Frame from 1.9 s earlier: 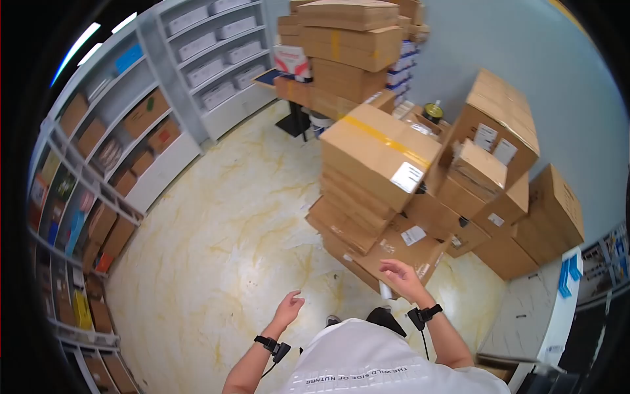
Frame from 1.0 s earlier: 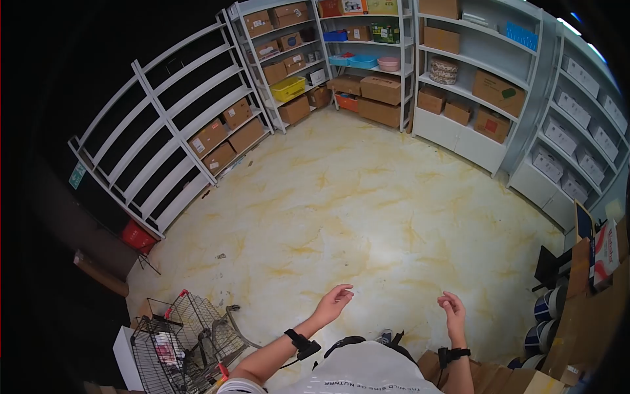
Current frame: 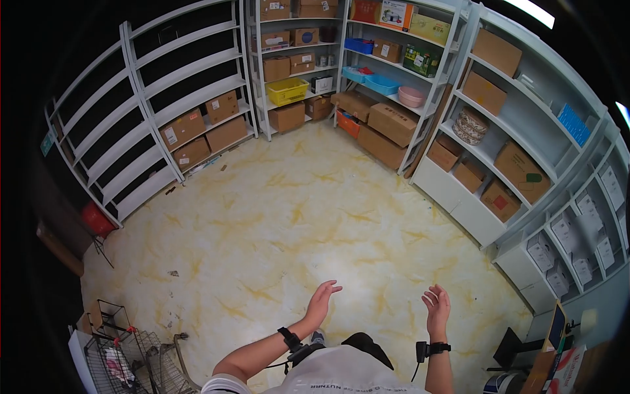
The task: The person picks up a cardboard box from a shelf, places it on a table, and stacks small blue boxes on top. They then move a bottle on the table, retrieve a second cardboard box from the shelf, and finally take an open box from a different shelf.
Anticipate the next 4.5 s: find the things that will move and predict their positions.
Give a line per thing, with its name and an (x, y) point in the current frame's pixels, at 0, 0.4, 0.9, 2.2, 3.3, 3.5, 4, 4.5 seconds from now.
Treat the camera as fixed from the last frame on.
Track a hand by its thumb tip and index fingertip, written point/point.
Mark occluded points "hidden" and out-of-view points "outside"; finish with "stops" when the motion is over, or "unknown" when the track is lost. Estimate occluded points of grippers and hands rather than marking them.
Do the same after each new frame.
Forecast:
closed flat cardboard box with white label: (222, 106) (222, 106) (222, 106) (222, 106) (222, 105) (223, 104) (225, 95) (213, 96)
left hand: (330, 288)/(335, 281) (305, 218)/(311, 221) (262, 175)/(263, 179) (222, 118)/(223, 125) (209, 108)/(206, 108) (211, 107)/(207, 109) (219, 97)/(208, 97) (222, 93)/(213, 101)
right hand: (443, 293)/(436, 286) (443, 227)/(436, 225) (366, 147)/(359, 148) (283, 90)/(281, 92) (237, 101)/(235, 99) (238, 101)/(237, 99) (245, 91)/(243, 90) (222, 89)/(213, 91)

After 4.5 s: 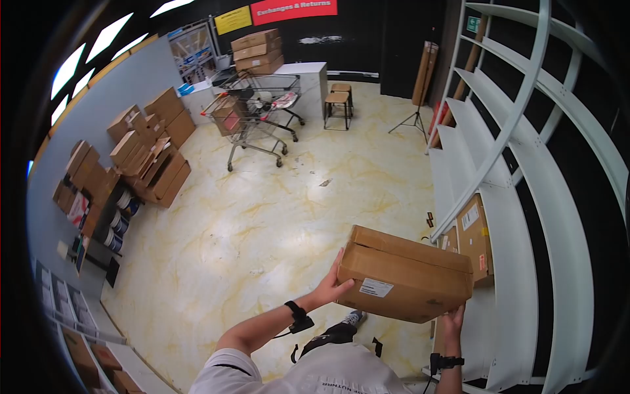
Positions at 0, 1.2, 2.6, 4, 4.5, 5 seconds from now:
closed flat cardboard box with white label: (406, 276) (152, 241) (142, 160) (168, 106) (177, 97) (179, 91)
left hand: (353, 282)/(341, 250) (131, 273)/(123, 267) (122, 176)/(128, 178) (156, 117)/(158, 120) (164, 102)/(165, 106) (166, 94)/(167, 98)
right hand: (443, 315)/(458, 293) (189, 211)/(191, 207) (162, 143)/(165, 148) (182, 98)/(186, 104) (190, 90)/(193, 95) (192, 88)/(193, 92)

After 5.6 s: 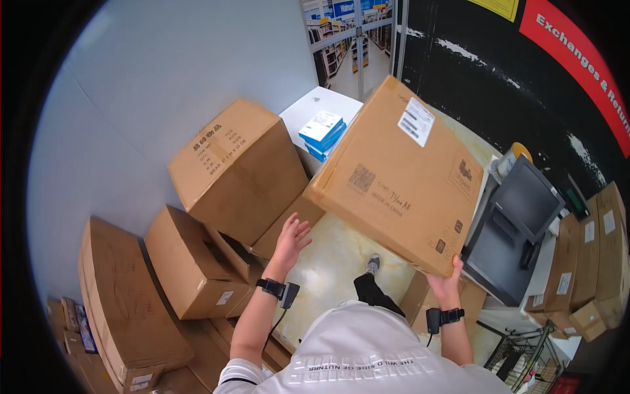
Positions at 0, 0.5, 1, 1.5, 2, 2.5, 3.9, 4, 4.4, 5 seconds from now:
closed flat cardboard box with white label: (399, 175) (422, 119) (427, 127) (413, 128) (357, 106) (326, 97) stops
taller stack of small blue and white boxes: (322, 133) (322, 133) (325, 126) (324, 130) (323, 128) (320, 122) (320, 115) (320, 117) (311, 118) (325, 124)
shorter stack of small blue and white boxes: (346, 153) (346, 153) (346, 153) (346, 153) (346, 153) (346, 153) (347, 146) (356, 137) (329, 107) (317, 114)
left hand: (293, 220)/(298, 214) (320, 152)/(302, 155) (312, 120)/(291, 128) (308, 125)/(294, 143) (308, 132)/(305, 148) (305, 128)/(299, 151) (325, 135)/(317, 116) (322, 131)/(312, 115) (309, 94)/(298, 101) (322, 103)/(319, 111)
right hand: (457, 255)/(437, 241) (458, 158)/(442, 154) (454, 160)/(446, 163) (434, 151)/(431, 155) (378, 108)/(382, 114) (347, 97)/(353, 105) (351, 139)/(367, 144) (361, 130)/(375, 134) (337, 100)/(339, 108) (321, 110)/(323, 121)

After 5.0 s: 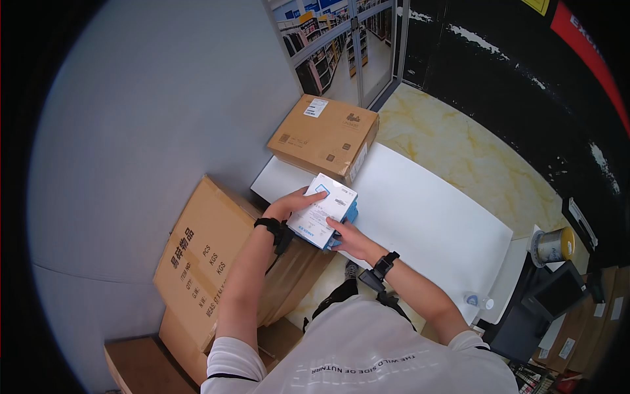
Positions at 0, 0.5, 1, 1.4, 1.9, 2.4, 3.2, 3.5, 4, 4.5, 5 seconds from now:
taller stack of small blue and white boxes: (335, 223) (326, 219) (285, 185) (260, 171) (260, 169) (264, 172) (264, 172) (264, 172) hidden hidden hidden
shorter stack of small blue and white boxes: (322, 211) (318, 209) (271, 172) (242, 157) (240, 155) (239, 155) (239, 155) (239, 155) hidden hidden hidden
left hand: (326, 194)/(322, 194) (326, 195)/(308, 174) (283, 185)/(278, 150) (248, 161)/(250, 138) (248, 163)/(249, 136) (244, 159)/(253, 134) (322, 206)/(333, 173) (401, 302)/(424, 282) (427, 317)/(442, 311) (410, 362)/(425, 362) outside
right hand: (329, 218)/(331, 214) (342, 216)/(344, 214) (291, 180)/(298, 181) (259, 161)/(278, 165) (254, 171)/(271, 164) (351, 147)/(362, 137) (408, 230)/(412, 223) (448, 289)/(454, 275) (420, 393)/(428, 391) outside outside

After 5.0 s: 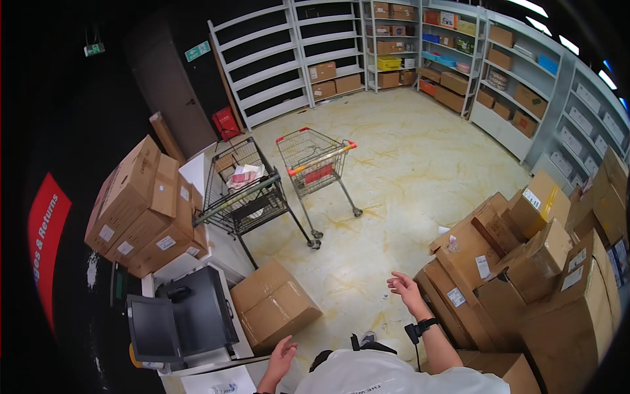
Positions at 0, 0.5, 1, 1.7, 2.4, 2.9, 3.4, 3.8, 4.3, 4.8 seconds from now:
left hand: (295, 349)/(291, 337) (348, 251)/(350, 243) (372, 174)/(374, 171) (376, 118)/(374, 124) (377, 102)/(377, 108) (369, 86)/(371, 92) (356, 87)/(356, 96) (342, 82)/(344, 88) (328, 58)/(325, 62) (323, 60)/(319, 60)
right hand: (394, 281)/(392, 273) (424, 242)/(423, 237) (450, 201)/(449, 200) (446, 129)/(441, 131) (456, 120)/(452, 121) (439, 102)/(435, 103) (398, 71)/(396, 72) (388, 68)/(386, 68) (385, 64)/(384, 66) (357, 56)/(356, 58)

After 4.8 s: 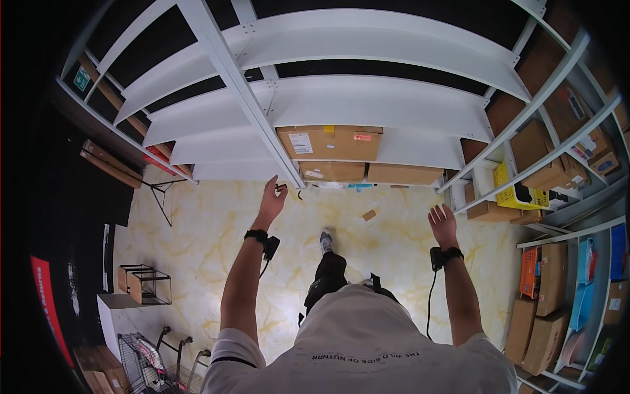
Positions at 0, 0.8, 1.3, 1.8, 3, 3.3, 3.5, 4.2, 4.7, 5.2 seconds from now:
open cardboard box with yellow tape: (330, 143) (339, 145) (348, 155) (345, 168) outside outside outside outside outside outside
left hand: (286, 190)/(276, 177) (292, 133)/(280, 127) (287, 143)/(293, 142) (277, 171)/(283, 169) outside outside outside outside unknown
right hand: (447, 207)/(442, 203) (385, 147)/(389, 144) (399, 151)/(400, 142) (405, 178)/(402, 166) (232, 354)/(232, 352) (223, 388)/(226, 386) outside outside outside outside

